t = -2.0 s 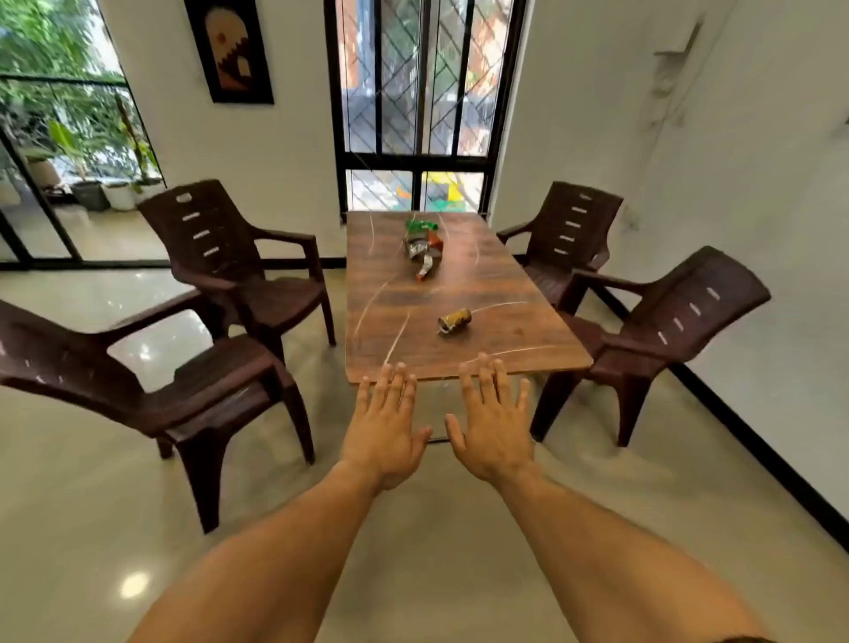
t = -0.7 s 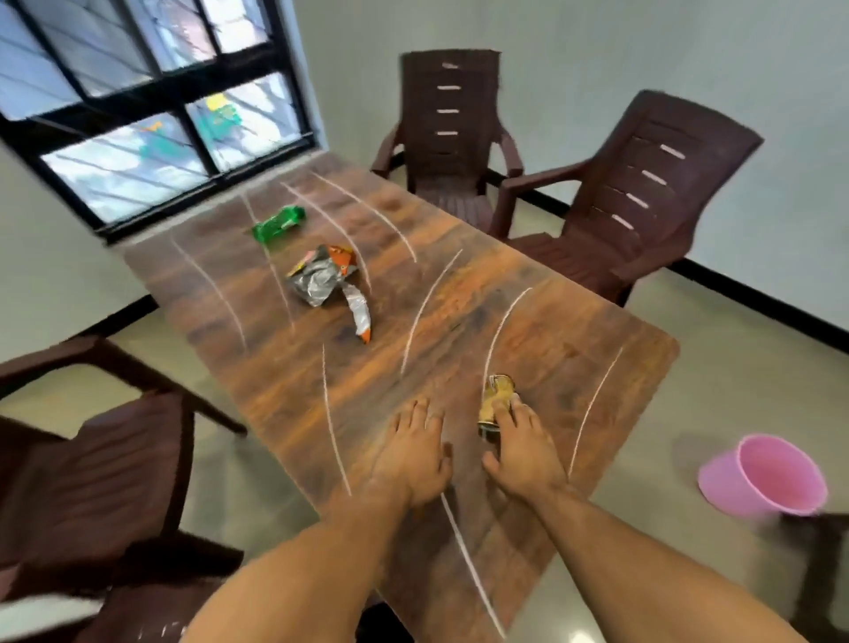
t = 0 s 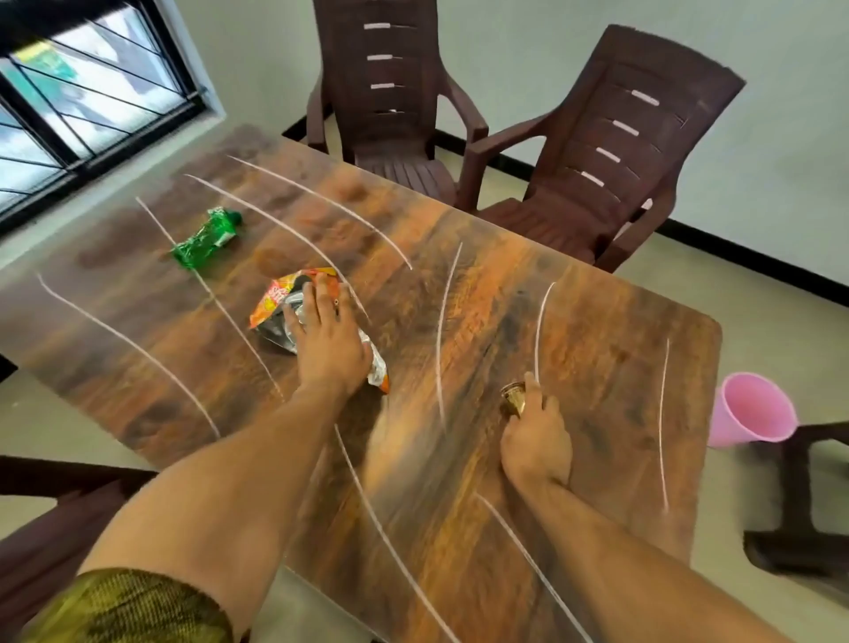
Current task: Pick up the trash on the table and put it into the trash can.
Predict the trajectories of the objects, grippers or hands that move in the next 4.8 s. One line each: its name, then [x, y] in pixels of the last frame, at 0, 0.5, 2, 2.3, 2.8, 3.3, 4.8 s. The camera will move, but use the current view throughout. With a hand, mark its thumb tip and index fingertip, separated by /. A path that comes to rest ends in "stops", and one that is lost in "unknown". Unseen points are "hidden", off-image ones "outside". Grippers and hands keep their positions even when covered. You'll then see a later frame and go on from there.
small gold drink can: [517, 400] [517, 425] outside outside [763, 406] hidden hidden
orange and silver snack wrapper: [295, 312] [317, 306] outside [804, 377] [769, 369] [798, 382] outside
left hand: [364, 340]/[337, 286] [337, 328]/[330, 311] outside [815, 382]/[814, 371] [771, 375]/[769, 367] [795, 395]/[804, 391] [843, 405]/[814, 377]
right hand: [516, 415]/[532, 373] [518, 439]/[533, 393] outside outside [779, 406]/[767, 400] [796, 401]/[800, 381] outside/[840, 377]

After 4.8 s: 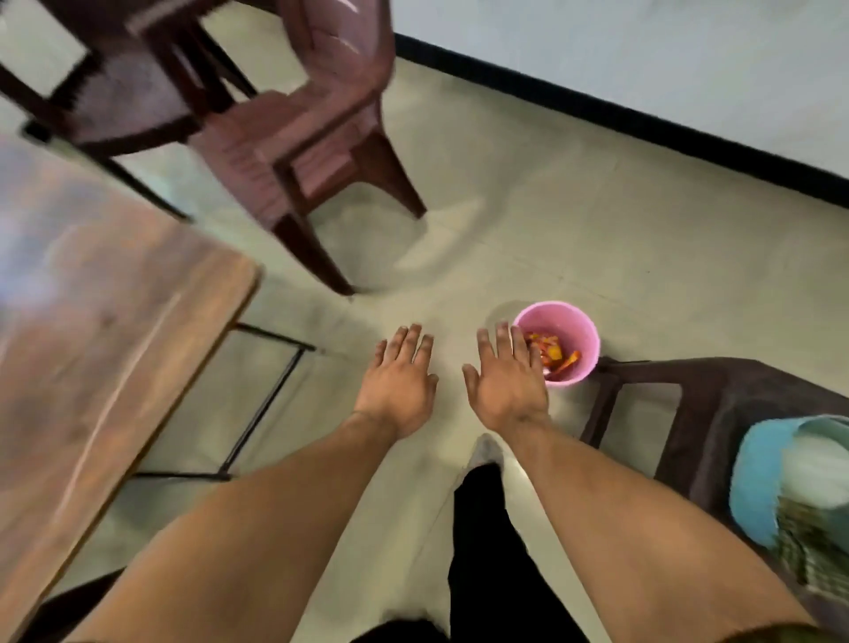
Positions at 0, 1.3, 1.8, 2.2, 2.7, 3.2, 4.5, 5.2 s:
crushed green plastic bottle: hidden outside outside outside outside outside [183, 492] [427, 412]
left hand: [432, 371]/[425, 331] outside outside outside outside outside [29, 571]/[56, 503] [358, 455]/[381, 394]
right hand: [469, 363]/[486, 326] outside outside outside outside outside [42, 600]/[106, 553] [386, 476]/[426, 413]

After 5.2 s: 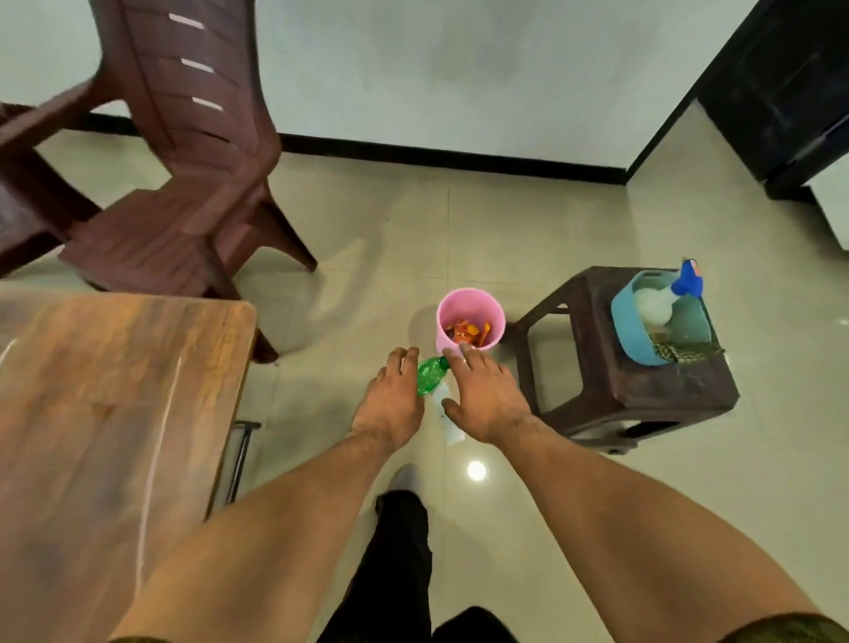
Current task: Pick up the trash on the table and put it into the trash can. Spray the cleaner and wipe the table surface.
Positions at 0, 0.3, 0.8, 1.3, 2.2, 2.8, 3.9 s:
crushed green plastic bottle: [430, 374] [455, 336] [461, 337] [463, 325] stops
white spray bottle with blue nozzle: [662, 301] [662, 301] [662, 301] [662, 301] [662, 301] [662, 301] [689, 281]
green checkered cloth: [687, 349] [687, 349] [687, 349] [687, 349] [687, 349] [687, 349] [717, 320]
left hand: [414, 399]/[410, 349] [454, 329]/[451, 295] [463, 312]/[456, 288] [444, 316]/[435, 294] [562, 313]/[551, 272] [708, 313]/[685, 282] [705, 275]/[689, 263]
right hand: [443, 399]/[448, 344] [466, 333]/[456, 293] [475, 317]/[465, 304] [469, 315]/[477, 300] [573, 276]/[582, 241] [731, 325]/[741, 315] [717, 315]/[714, 320]

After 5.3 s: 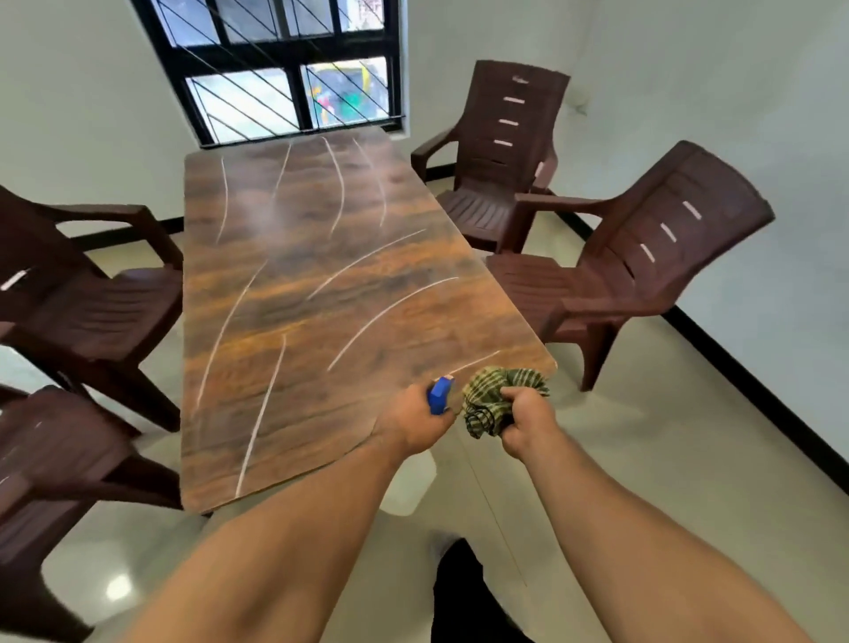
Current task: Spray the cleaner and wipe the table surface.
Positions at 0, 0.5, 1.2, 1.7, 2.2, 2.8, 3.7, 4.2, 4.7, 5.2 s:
white spray bottle with blue nozzle: [418, 453] [433, 380] [426, 369] [422, 384] [411, 417] [366, 435] [242, 488] [184, 520] [164, 512] [107, 480]
green checkered cloth: [497, 398] [504, 329] [478, 338] [473, 336] [471, 375] [440, 355] [394, 384] [368, 406] [302, 408] [220, 408]
left hand: [451, 412]/[441, 406] [459, 342]/[447, 339] [452, 323]/[440, 332] [450, 340]/[443, 335] [440, 367]/[433, 371] [398, 386]/[376, 395] [268, 434]/[264, 433] [208, 464]/[201, 464] [186, 461]/[187, 456] [134, 435]/[128, 434]
right hand: [496, 396]/[489, 389] [512, 324]/[526, 330] [470, 361]/[453, 345] [454, 356]/[442, 338] [438, 398]/[431, 379] [421, 370]/[418, 349] [355, 381]/[381, 362] [332, 400]/[364, 383] [267, 415]/[293, 387] [177, 431]/[197, 408]

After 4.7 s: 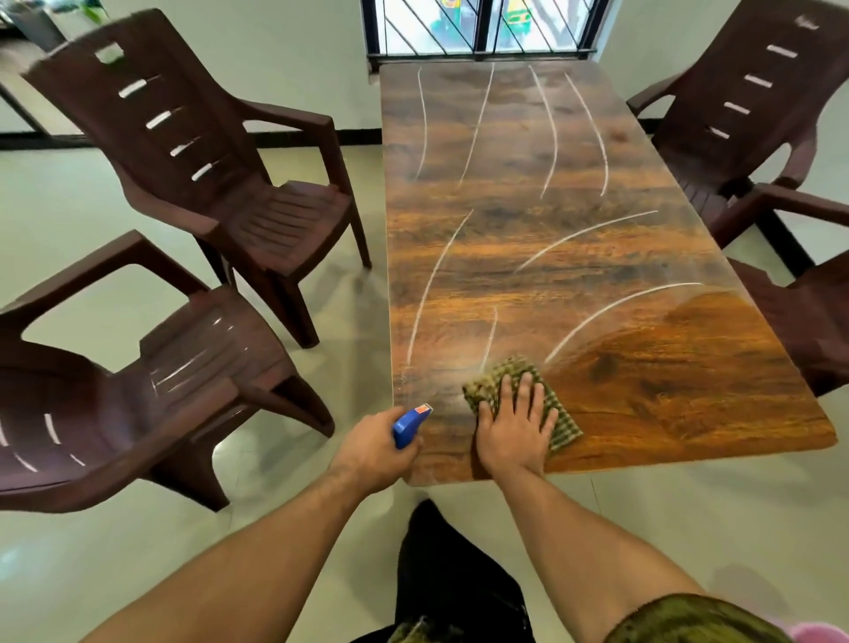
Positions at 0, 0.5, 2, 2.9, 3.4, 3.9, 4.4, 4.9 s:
white spray bottle with blue nozzle: [385, 480] [323, 419] [394, 289] [453, 219] [474, 227] [534, 226] [573, 200] [628, 212]
green checkered cloth: [521, 404] [431, 377] [565, 327] [427, 283] [565, 326] [630, 328] [643, 298] [684, 313]
left hand: [421, 439]/[419, 432] [361, 389]/[354, 385] [441, 295]/[440, 288] [496, 233]/[501, 227] [518, 248]/[519, 249] [584, 249]/[580, 243] [623, 226]/[617, 205] [681, 227]/[675, 220]
right hand: [485, 402]/[511, 376] [391, 391]/[402, 368] [535, 308]/[572, 314] [398, 287]/[425, 275] [551, 301]/[583, 328] [617, 301]/[650, 326] [630, 273]/[663, 294] [677, 288]/[706, 318]

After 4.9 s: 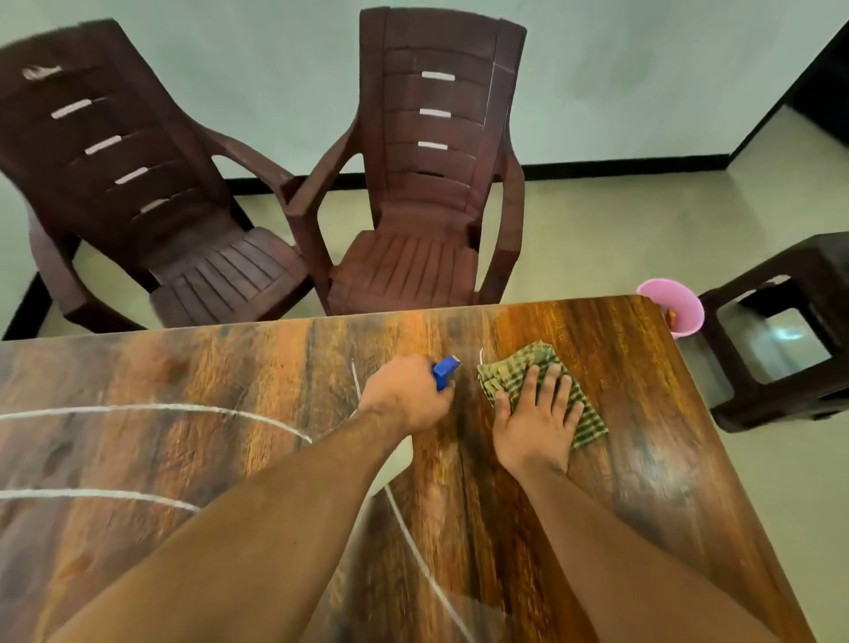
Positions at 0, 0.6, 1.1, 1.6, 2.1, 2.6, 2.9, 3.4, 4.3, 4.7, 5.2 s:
white spray bottle with blue nozzle: [403, 444] [356, 429] [281, 454] [254, 607] outside outside outside outside outside outside outside
green checkered cloth: [541, 394] [450, 360] [372, 387] [418, 527] outside outside outside outside outside outside outside
left hand: [449, 382]/[432, 384] [403, 356]/[389, 364] [331, 378]/[320, 380] [331, 515]/[300, 528] outside outside outside outside outside outside outside
right hand: [506, 392]/[540, 368] [432, 387]/[422, 345] [339, 422]/[337, 382] [387, 561]/[397, 496] outside/[486, 634] outside outside outside outside outside outside

